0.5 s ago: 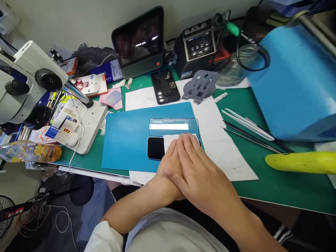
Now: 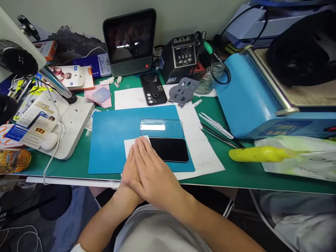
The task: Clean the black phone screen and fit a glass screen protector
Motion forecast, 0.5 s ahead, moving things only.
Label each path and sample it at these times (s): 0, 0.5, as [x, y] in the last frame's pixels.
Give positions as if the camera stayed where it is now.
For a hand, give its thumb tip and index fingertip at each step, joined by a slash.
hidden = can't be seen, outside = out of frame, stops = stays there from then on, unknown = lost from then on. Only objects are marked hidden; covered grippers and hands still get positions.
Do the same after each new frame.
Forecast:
white cleaning wipe: [133, 146] [152, 150]
right hand: [120, 177]/[132, 144] [143, 191]/[152, 152]

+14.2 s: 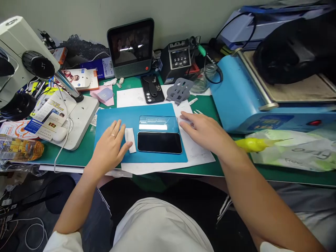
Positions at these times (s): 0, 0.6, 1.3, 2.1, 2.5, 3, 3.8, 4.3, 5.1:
clear glass screen protector: [158, 124] [162, 118] [155, 121] [157, 120] [165, 134] [161, 141] stops
left hand: [133, 141]/[125, 125] [155, 138]/[146, 118] [134, 137]/[136, 117] [145, 138]/[143, 113] [150, 151]/[147, 123] [145, 155]/[138, 129] [149, 155]/[146, 131] stops
right hand: [181, 121]/[179, 113] [180, 120]/[180, 104] [170, 128]/[170, 104] [181, 115]/[178, 120] [189, 131]/[186, 137] [182, 138]/[179, 129] [181, 143]/[179, 133] [181, 147]/[179, 136] [178, 151]/[176, 136]

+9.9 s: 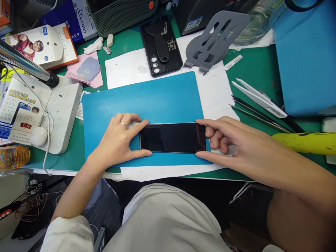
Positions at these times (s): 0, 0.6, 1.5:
left hand: [152, 153]/[150, 122] [152, 161]/[148, 121] [144, 148]/[145, 123]
right hand: [196, 150]/[192, 128] [197, 153]/[193, 123] [202, 150]/[203, 123]

